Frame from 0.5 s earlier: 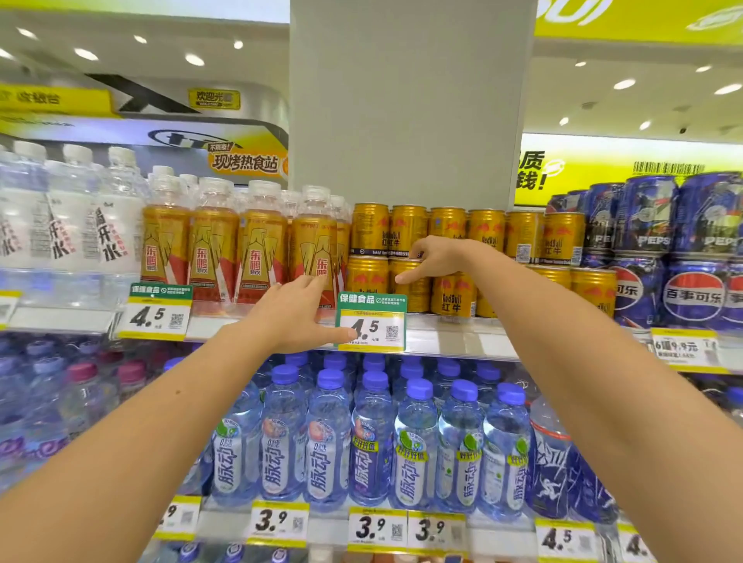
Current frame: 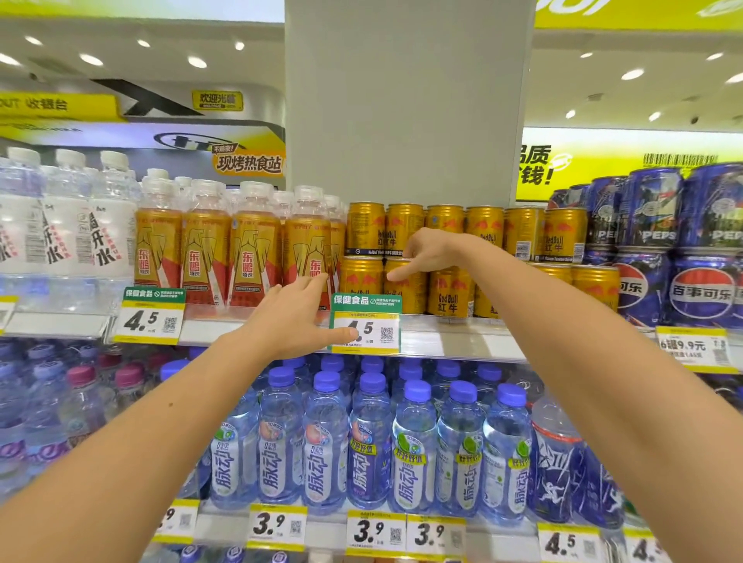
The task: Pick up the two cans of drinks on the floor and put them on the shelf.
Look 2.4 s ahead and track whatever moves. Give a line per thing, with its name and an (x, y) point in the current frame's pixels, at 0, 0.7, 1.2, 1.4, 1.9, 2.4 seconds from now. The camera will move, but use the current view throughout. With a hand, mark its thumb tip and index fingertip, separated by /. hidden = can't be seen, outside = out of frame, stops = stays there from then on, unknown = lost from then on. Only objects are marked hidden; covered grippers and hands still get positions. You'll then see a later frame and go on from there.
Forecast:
gold Red Bull can: (554, 279) (554, 279) (554, 279) (554, 279) (555, 295) (558, 296)
left hand: (361, 334)/(329, 270) (392, 334)/(359, 271) (481, 335)/(444, 268) (488, 336)/(449, 269) (481, 336)/(444, 268) (465, 351)/(426, 282)
right hand: (382, 274)/(403, 256) (430, 244)/(434, 233) (570, 270)/(574, 252) (573, 282)/(571, 259) (534, 267)/(538, 246) (524, 287)/(515, 258)

